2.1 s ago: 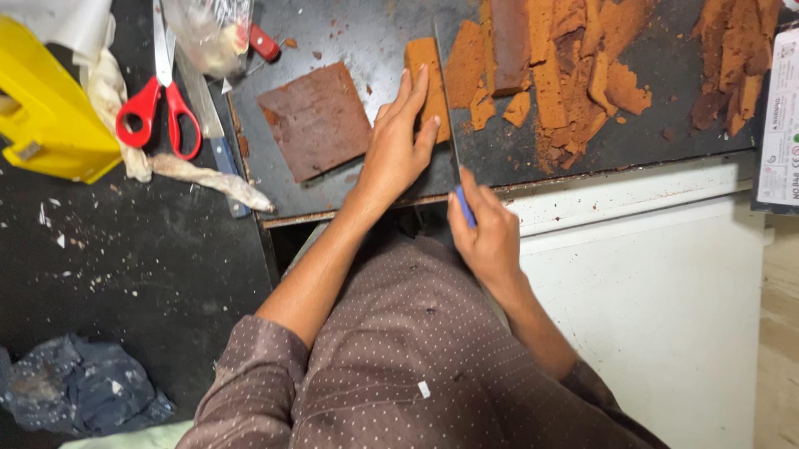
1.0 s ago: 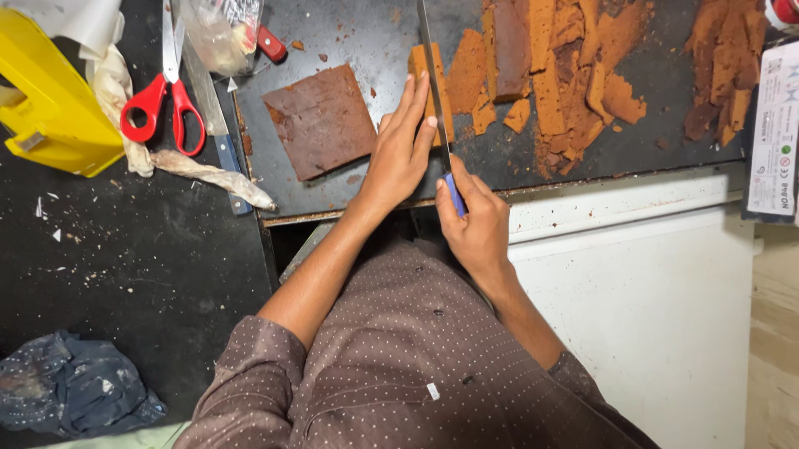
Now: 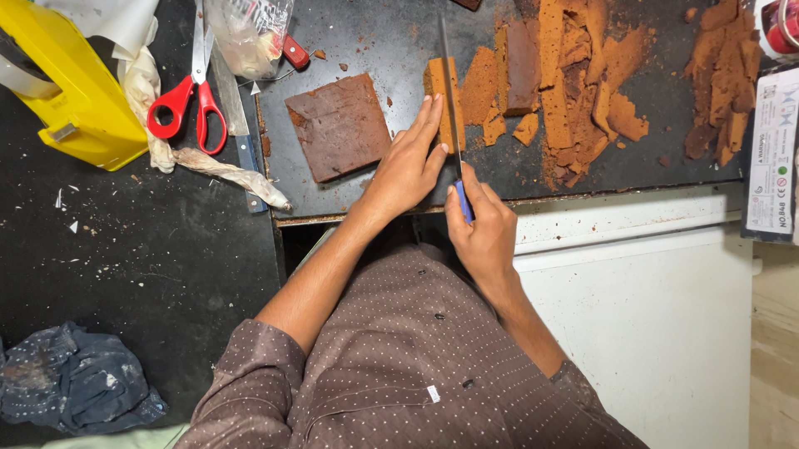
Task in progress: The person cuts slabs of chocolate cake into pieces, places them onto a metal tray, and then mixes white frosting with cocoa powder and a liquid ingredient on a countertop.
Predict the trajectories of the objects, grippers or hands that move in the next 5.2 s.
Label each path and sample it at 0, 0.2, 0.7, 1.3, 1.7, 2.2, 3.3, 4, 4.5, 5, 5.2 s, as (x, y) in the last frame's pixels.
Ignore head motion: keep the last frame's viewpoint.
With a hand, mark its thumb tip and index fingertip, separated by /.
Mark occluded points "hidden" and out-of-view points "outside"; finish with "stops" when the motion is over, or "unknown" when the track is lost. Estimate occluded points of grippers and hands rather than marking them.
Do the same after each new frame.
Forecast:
long knife with blue handle: (454, 130) (452, 129) (459, 134) (461, 135) (458, 133) (459, 143) (511, 146) (538, 145) (459, 161) (473, 166) (475, 177)
orange-brown cake strip: (444, 104) (446, 103) (449, 102) (449, 101) (448, 102) (448, 101) (432, 107) (364, 30) stops
cake piece with dark crust: (519, 66) (519, 66) (519, 66) (519, 66) (519, 66) (519, 66) (519, 66) (509, 40) (398, 38) (464, 135) (457, 142)
left hand: (443, 150)/(435, 94) (443, 149)/(436, 92) (449, 141)/(442, 88) (453, 140)/(445, 87) (452, 140)/(442, 87) (453, 141)/(443, 84) (466, 136)/(409, 64) (528, 64)/(491, 3) (402, 47)/outside (479, 137)/(436, 95) (467, 124)/(439, 94)
right hand: (454, 191)/(464, 163) (452, 189)/(464, 162) (456, 188)/(467, 162) (459, 191)/(470, 163) (457, 190)/(466, 162) (456, 196)/(467, 169) (489, 215)/(508, 188) (511, 203)/(530, 181) (462, 214)/(473, 191) (460, 210)/(475, 191) (465, 222)/(478, 202)

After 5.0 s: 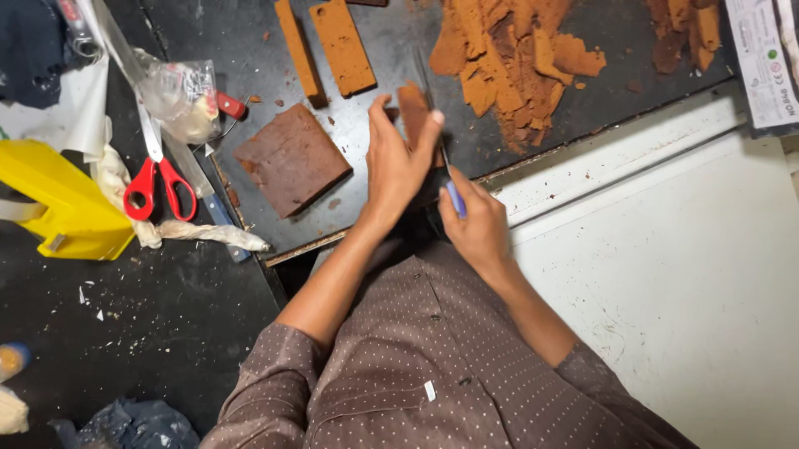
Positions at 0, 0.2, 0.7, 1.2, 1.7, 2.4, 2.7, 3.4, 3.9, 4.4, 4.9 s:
long knife with blue handle: (441, 143) (445, 153) (436, 158) (431, 148) (440, 135) (432, 142) (447, 137) (432, 146) (430, 155) (425, 136) (432, 159)
left hand: (435, 115)/(386, 91) (422, 106)/(390, 88) (416, 107)/(390, 88) (413, 103)/(389, 85) (411, 113)/(387, 88) (412, 115)/(400, 86) (409, 117)/(397, 89) (414, 111)/(401, 83) (409, 110)/(396, 84) (411, 115)/(398, 87) (411, 106)/(390, 79)
right hand: (443, 189)/(452, 166) (450, 199)/(457, 176) (442, 214)/(447, 184) (437, 205)/(443, 179) (445, 195)/(452, 167) (438, 199)/(447, 173) (447, 197)/(456, 169) (436, 203)/(443, 176) (436, 208)/(445, 180) (429, 191)/(434, 164) (439, 207)/(447, 180)

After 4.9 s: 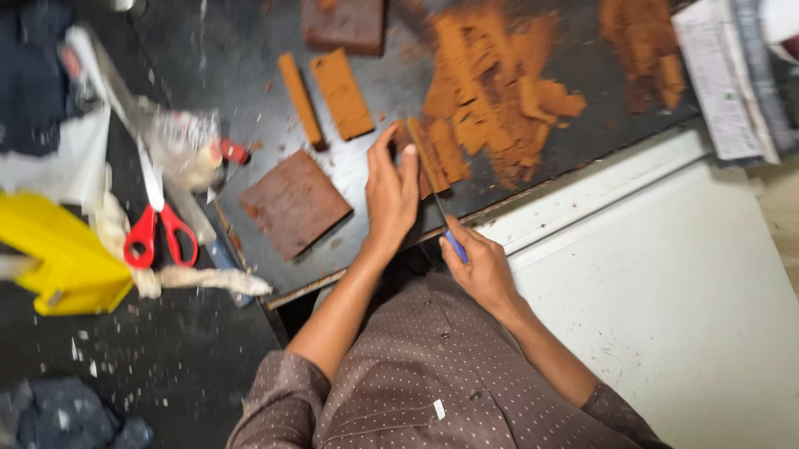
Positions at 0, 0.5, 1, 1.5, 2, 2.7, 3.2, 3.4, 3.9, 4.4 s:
long knife with blue handle: (433, 193) (549, 146) (428, 127) (463, 156) (423, 188) (451, 191) (451, 195) stops
cake piece with dark crust: (418, 160) (418, 156) (395, 149) (399, 164) (409, 178) (406, 177) (406, 177) (406, 177) (406, 178) (398, 177)
left hand: (412, 147)/(390, 124) (433, 151)/(373, 108) (399, 140)/(392, 137) (402, 167)/(378, 147) (412, 193)/(381, 153) (401, 190)/(392, 193) (399, 192)/(395, 187) (402, 187)/(397, 185) (398, 181)/(396, 179) (385, 178)/(382, 180)
right hand: (442, 238)/(448, 212) (538, 190)/(540, 178) (420, 198)/(454, 169) (464, 190)/(461, 188) (440, 230)/(439, 193) (461, 232)/(466, 196) stops

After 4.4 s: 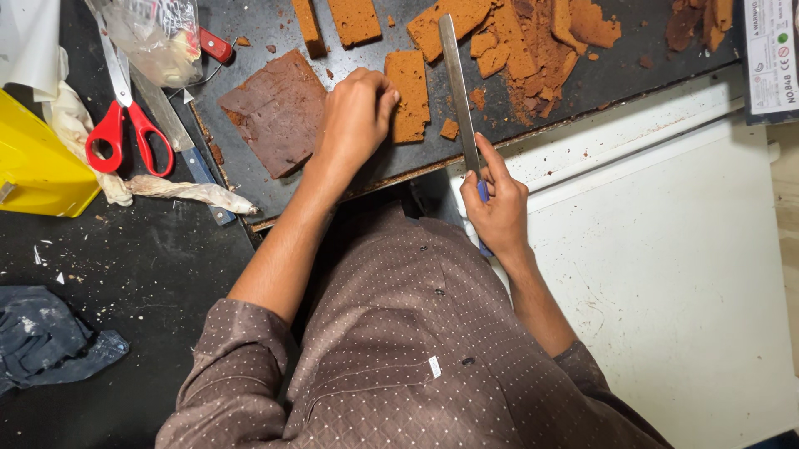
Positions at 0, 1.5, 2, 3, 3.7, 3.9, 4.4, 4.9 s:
long knife with blue handle: (466, 131) (456, 126) (481, 94) (419, 81) (430, 70) (449, 77) (484, 114) (517, 125)
cake piece with dark crust: (407, 96) (412, 85) (415, 90) (418, 101) (418, 95) (422, 92) (409, 85) (416, 82)
left hand: (392, 95)/(388, 98) (413, 109)/(388, 102) (413, 108)/(392, 83) (406, 116)/(381, 70) (404, 114)/(374, 67) (403, 113)/(374, 65) (392, 103)/(369, 71) (419, 136)/(398, 77)
right hand: (471, 176)/(482, 134) (465, 171)/(472, 128) (461, 134)/(469, 134) (410, 110)/(416, 102) (414, 105)/(416, 106) (425, 106)/(427, 108) (455, 154)/(461, 155) (499, 156)/(518, 124)

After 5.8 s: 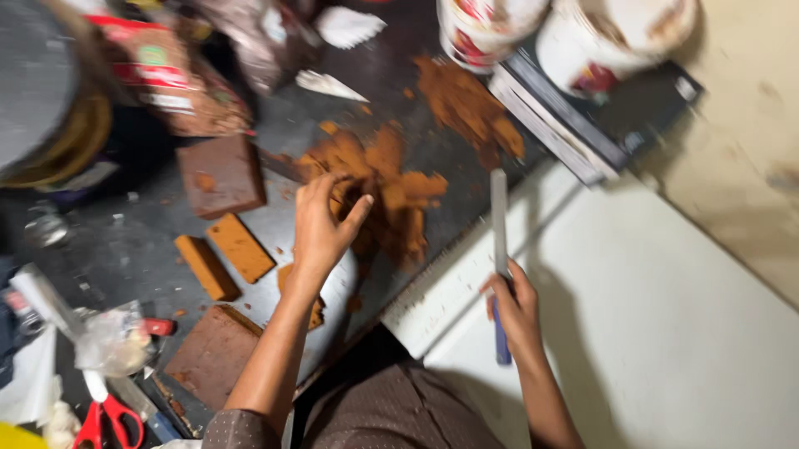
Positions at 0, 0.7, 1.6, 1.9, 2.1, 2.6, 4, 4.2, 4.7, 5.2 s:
long knife with blue handle: (501, 264) (470, 244) (444, 252) (436, 254) (385, 285) (390, 281) (339, 265) stops
orange-brown cake strip: (206, 267) (206, 267) (206, 267) (206, 267) (206, 267) (206, 267) (150, 256) (165, 287) stops
flat orange-brown cake slice: (241, 247) (241, 247) (241, 247) (241, 247) (241, 247) (241, 247) (91, 296) (35, 359) stops
cake piece with dark crust: (300, 293) (300, 293) (300, 293) (300, 293) (300, 293) (300, 293) (95, 292) (20, 365) stops
flat orange-brown cake slice: (343, 193) (292, 256) (306, 268) (187, 357) (204, 399) (240, 336) (78, 304) (11, 373) stops
square chocolate cake slab: (210, 358) (210, 358) (210, 358) (210, 358) (210, 358) (210, 358) (210, 358) (210, 358) (151, 319) (128, 268)
left hand: (370, 201)/(349, 177) (309, 319)/(261, 280) (323, 273)/(299, 260) (213, 350)/(190, 327) (223, 382)/(218, 362) (295, 304)/(265, 299) (85, 270)/(99, 270) (133, 401)/(97, 410) (154, 363)/(81, 379) (82, 297)/(78, 306)
right hand: (497, 278)/(495, 261) (459, 264)/(462, 246) (441, 283)/(440, 265) (433, 287)/(431, 269) (386, 319)/(383, 300) (382, 315)/(379, 297) (150, 303)/(109, 243) (224, 334)/(210, 278) (164, 346)/(144, 287) (135, 269)/(138, 229)

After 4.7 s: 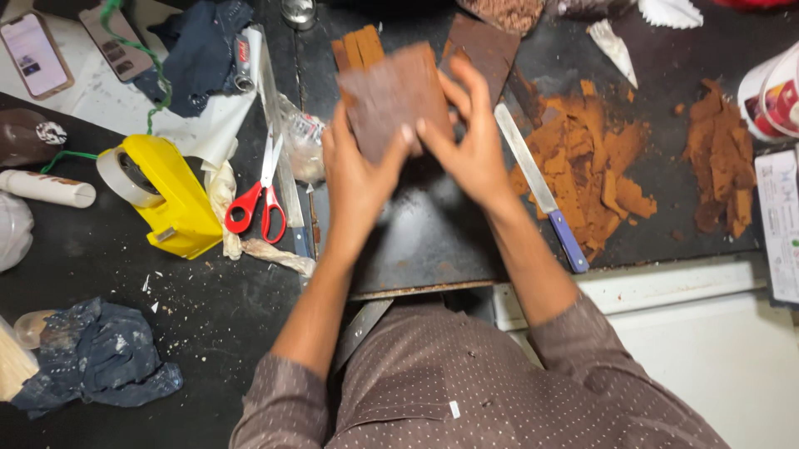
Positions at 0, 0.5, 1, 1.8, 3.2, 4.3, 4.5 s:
long knife with blue handle: (541, 188) (541, 188) (541, 188) (562, 198) (763, 197) (657, 166) (715, 181)
square chocolate cake slab: (396, 102) (366, 44) (366, 47) (396, 55) stops
large pile of cake trimmings: (589, 165) (589, 165) (589, 165) (589, 165) (590, 183) (591, 180) (618, 179)
small pile of cake trimmings: (719, 160) (719, 160) (719, 160) (719, 160) (681, 182) (650, 171) (658, 182)
left hand: (406, 138)/(343, 104) (355, 39)/(323, 46) (374, 39)/(331, 42) (498, 75)/(480, 41) (607, 124)/(590, 93) unknown
right hand: (422, 131)/(456, 69) (402, 51)/(422, 19) (493, 44)/(504, 29) (581, 237)/(602, 211) (763, 234)/(774, 213) (689, 201)/(689, 181) (723, 215)/(727, 196)

